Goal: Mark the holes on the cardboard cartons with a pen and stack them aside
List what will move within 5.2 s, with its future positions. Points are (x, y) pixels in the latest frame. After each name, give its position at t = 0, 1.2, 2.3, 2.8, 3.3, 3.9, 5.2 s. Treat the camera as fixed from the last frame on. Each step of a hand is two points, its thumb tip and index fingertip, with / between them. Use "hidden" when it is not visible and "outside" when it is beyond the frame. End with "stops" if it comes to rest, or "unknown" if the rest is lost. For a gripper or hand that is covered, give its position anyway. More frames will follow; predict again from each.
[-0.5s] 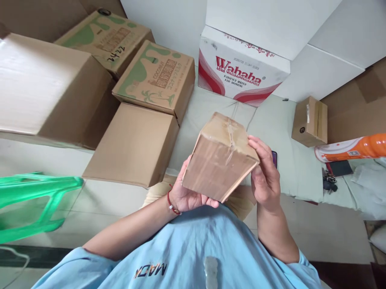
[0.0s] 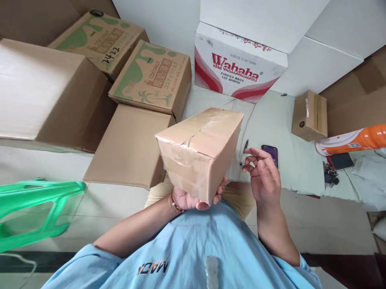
wide plain brown carton: (200, 153) (241, 168) (225, 168) (229, 173) (221, 172) stops
pen with black tip: (245, 146) (245, 146) (245, 146) (245, 146) (245, 146) (254, 149) (253, 142)
left hand: (205, 168)/(223, 181) (209, 171)/(200, 146) (206, 189)/(207, 156) (205, 215)/(218, 172) (226, 212)/(238, 187) (240, 188)/(243, 167) (238, 175)/(232, 147)
right hand: (260, 160)/(252, 151) (296, 169)/(261, 157) (220, 187)/(219, 178) (255, 164)/(244, 158) (246, 153)/(246, 153) (255, 148)/(254, 143) (241, 138)/(239, 138)

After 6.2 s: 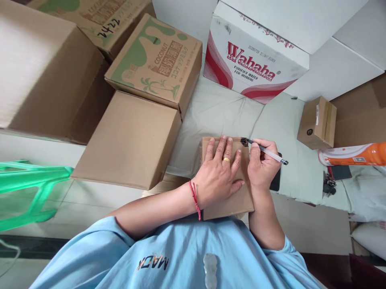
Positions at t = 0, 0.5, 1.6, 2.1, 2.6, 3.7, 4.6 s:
wide plain brown carton: (226, 177) (226, 177) (224, 175) (223, 175) (223, 172) (217, 160) (225, 171)
pen with black tip: (268, 152) (267, 150) (256, 162) (252, 155) stops
black smartphone: (276, 177) (276, 177) (276, 177) (277, 169) (273, 170) (270, 185) (264, 171)
right hand: (255, 143)/(252, 142) (256, 143)/(253, 143) (254, 161)/(251, 151) (265, 173)/(284, 170) (259, 174)/(276, 173) (230, 180)/(264, 163) (250, 177)/(268, 173)

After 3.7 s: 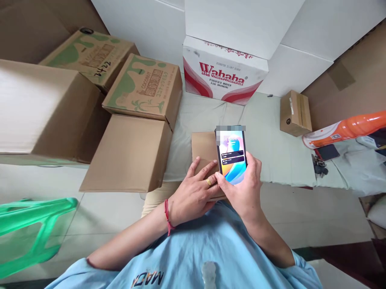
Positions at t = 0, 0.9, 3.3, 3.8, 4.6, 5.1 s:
wide plain brown carton: (210, 161) (215, 168) (295, 163) stops
narrow brown carton with white label: (296, 113) (296, 113) (296, 113) (278, 118) (238, 130) (208, 148)
black smartphone: (232, 156) (254, 162) (236, 154) stops
left hand: (217, 195)/(232, 186) (197, 183)/(191, 192) (204, 165)/(204, 168) (204, 166)/(204, 168) (200, 168)/(199, 161) (187, 172)/(192, 157)
right hand: (219, 172)/(243, 150) (244, 172)/(261, 165) (307, 116)/(331, 109) unknown

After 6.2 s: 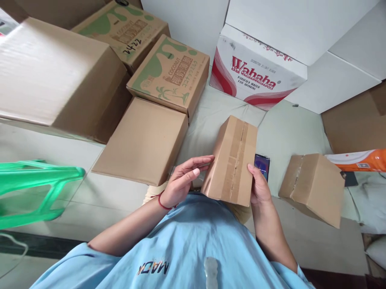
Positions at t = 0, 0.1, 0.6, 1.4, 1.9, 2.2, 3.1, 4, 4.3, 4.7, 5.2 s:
narrow brown carton with white label: (232, 161) (233, 160) (237, 161) (251, 161) (228, 157) (226, 165) (244, 157) (228, 158) (243, 156) (217, 168) (222, 170)
left hand: (200, 169)/(210, 161) (197, 166)/(206, 160) (201, 168)/(209, 165) (209, 181)/(212, 167) (192, 165)/(195, 143) (197, 159)/(195, 148) (191, 157)/(205, 160) (219, 200)/(197, 187) (206, 183)/(202, 170) (219, 202)/(222, 175) (222, 193)/(233, 181)
right hand: (248, 164)/(239, 163) (251, 164)/(241, 163) (254, 167)/(244, 163) (242, 195)/(250, 165) (243, 180)/(251, 148) (243, 181)/(236, 153) (292, 186)/(283, 171) (246, 164)/(240, 155) (250, 162)/(265, 144) (220, 170)/(230, 151) (253, 161)/(247, 159)

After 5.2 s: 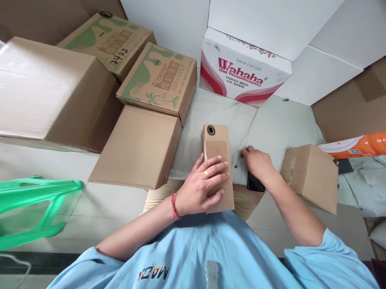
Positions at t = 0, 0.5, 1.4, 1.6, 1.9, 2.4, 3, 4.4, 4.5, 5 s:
pen with black tip: (243, 153) (266, 134) (224, 127) (219, 127) (216, 126) (214, 127) (209, 124) (192, 121) (190, 120) (195, 121)
left hand: (219, 191)/(229, 178) (230, 188)/(228, 182) stops
right hand: (249, 157)/(243, 155) (252, 131)/(253, 133) (216, 125)/(216, 129) (216, 125)/(215, 129) (214, 126)/(214, 131) (218, 130)/(216, 135) (217, 124)/(215, 129) (217, 130)/(216, 135) (218, 131)/(217, 136) (226, 129)/(224, 133)

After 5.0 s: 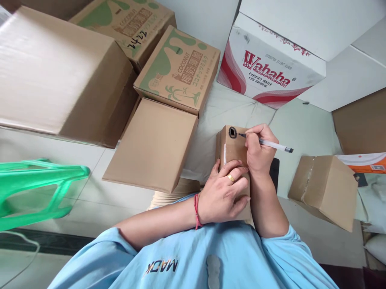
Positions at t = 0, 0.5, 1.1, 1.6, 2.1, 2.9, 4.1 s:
narrow brown carton with white label: (233, 172) (236, 170) (241, 166) (238, 166) (238, 166) (238, 166) (246, 163)
pen with black tip: (267, 143) (259, 161) (260, 154) stops
black smartphone: (275, 171) (275, 171) (271, 173) (272, 172) (263, 155) (297, 166) (270, 171)
left hand: (245, 198)/(245, 189) (246, 195)/(246, 186) (241, 220)/(246, 195) (234, 206)/(246, 196) (233, 205)/(237, 199) (234, 207)/(246, 195) (229, 197)/(242, 181)
right hand: (250, 133)/(248, 138) (262, 155)/(259, 147) (255, 182)/(274, 180) (260, 178)/(274, 173) (228, 170)/(264, 152) (264, 170)/(297, 164) (233, 195)/(256, 167)

